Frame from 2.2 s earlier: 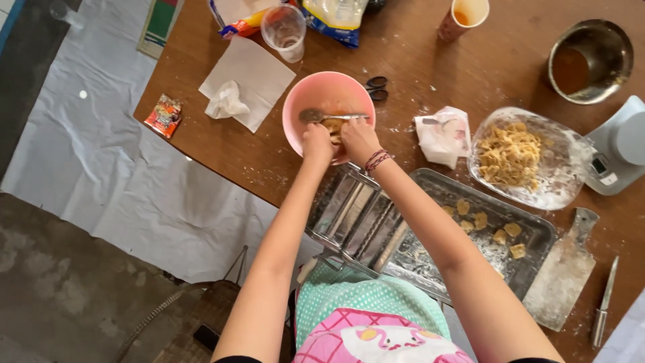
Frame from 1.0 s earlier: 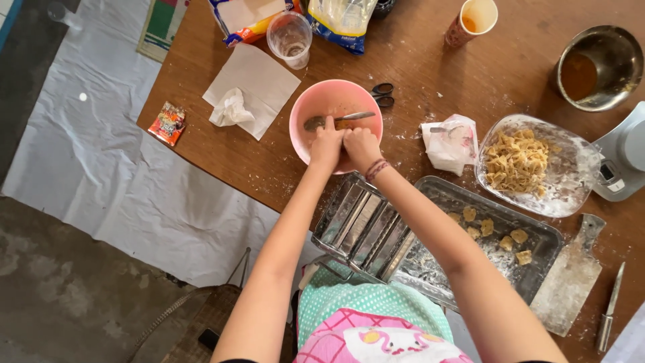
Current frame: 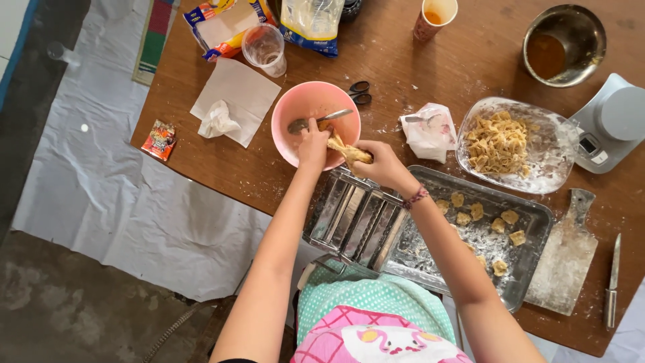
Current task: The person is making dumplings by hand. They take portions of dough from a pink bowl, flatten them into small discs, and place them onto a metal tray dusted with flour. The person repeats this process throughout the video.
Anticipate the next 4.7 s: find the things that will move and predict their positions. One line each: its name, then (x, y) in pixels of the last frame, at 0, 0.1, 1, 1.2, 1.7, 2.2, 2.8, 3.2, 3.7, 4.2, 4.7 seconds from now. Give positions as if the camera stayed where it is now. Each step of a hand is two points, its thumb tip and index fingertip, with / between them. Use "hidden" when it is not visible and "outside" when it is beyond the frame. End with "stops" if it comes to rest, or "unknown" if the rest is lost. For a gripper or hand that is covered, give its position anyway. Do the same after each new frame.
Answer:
large lump of yellow dough: (355, 154) (363, 153) (359, 137) (338, 138) (346, 151) (400, 145) (463, 200) (494, 241) (522, 269) (529, 269) (527, 256)
ragged chunk of yellow dough: (334, 142) (334, 141) (323, 133) (324, 137) (328, 144) (326, 147) stops
left hand: (324, 139)/(334, 130) (325, 139)/(335, 131) (321, 141)/(322, 136) (324, 146)/(328, 137) (326, 146)/(326, 142) (315, 152)/(314, 148) (438, 170)/(444, 171) (498, 218)/(492, 224) (535, 244)/(513, 247) (537, 255)/(527, 271) (526, 251)/(511, 263)
right hand: (352, 169)/(347, 156) (360, 166)/(353, 155) (346, 154)/(353, 133) (326, 155)/(333, 129) (343, 157)/(341, 154) (405, 157)/(402, 130) (475, 204)/(491, 190) (499, 259)/(509, 253) (547, 272)/(546, 265) (551, 261)/(528, 265) (525, 262)/(526, 245)

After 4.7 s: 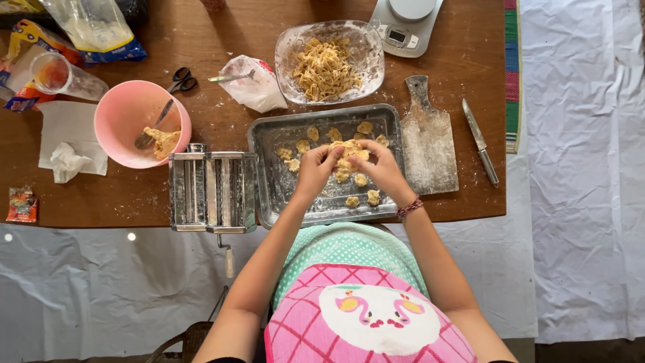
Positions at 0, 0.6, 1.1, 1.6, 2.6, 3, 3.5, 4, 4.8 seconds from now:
large lump of yellow dough: (350, 152) (347, 143) (351, 149) (347, 151) (340, 167) (343, 176) (336, 167) (333, 158) (306, 165)
small piece of yellow dough: hidden hidden hidden hidden hidden hidden hidden (349, 162) (377, 162)
left hand: (343, 148)/(340, 165) (358, 157)/(347, 143) (341, 144)/(349, 152) (337, 141)/(348, 141) (353, 182)/(350, 176) (344, 155)/(351, 170) (339, 162)/(338, 159) (350, 154)/(343, 164) (318, 157)/(318, 166)
right hand: (347, 158)/(351, 144) (368, 141)/(354, 140) (341, 166)/(356, 149) (355, 155)/(349, 151) (338, 169)/(339, 155) (346, 161)/(336, 160) (339, 173)/(336, 147) (344, 166)/(346, 162) (384, 154)/(380, 156)

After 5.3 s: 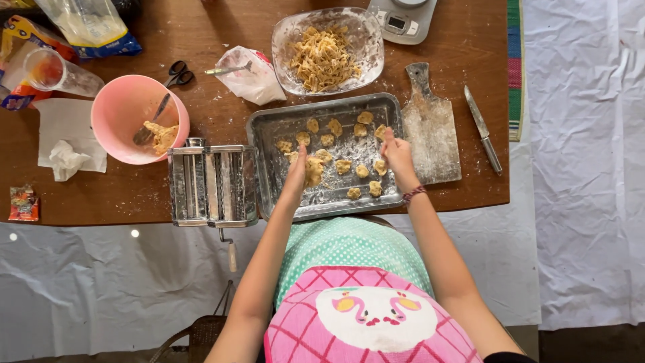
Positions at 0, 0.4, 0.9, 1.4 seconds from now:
small piece of yellow dough: (386, 147) (360, 149) (354, 144) (366, 138)
left hand: (302, 147)/(319, 163) (303, 149)/(318, 165) (316, 146)/(322, 164) (319, 148)/(325, 162)
right hand: (386, 127)/(379, 153) (358, 156)/(363, 143) (345, 153)/(352, 140) (367, 132)/(365, 127)

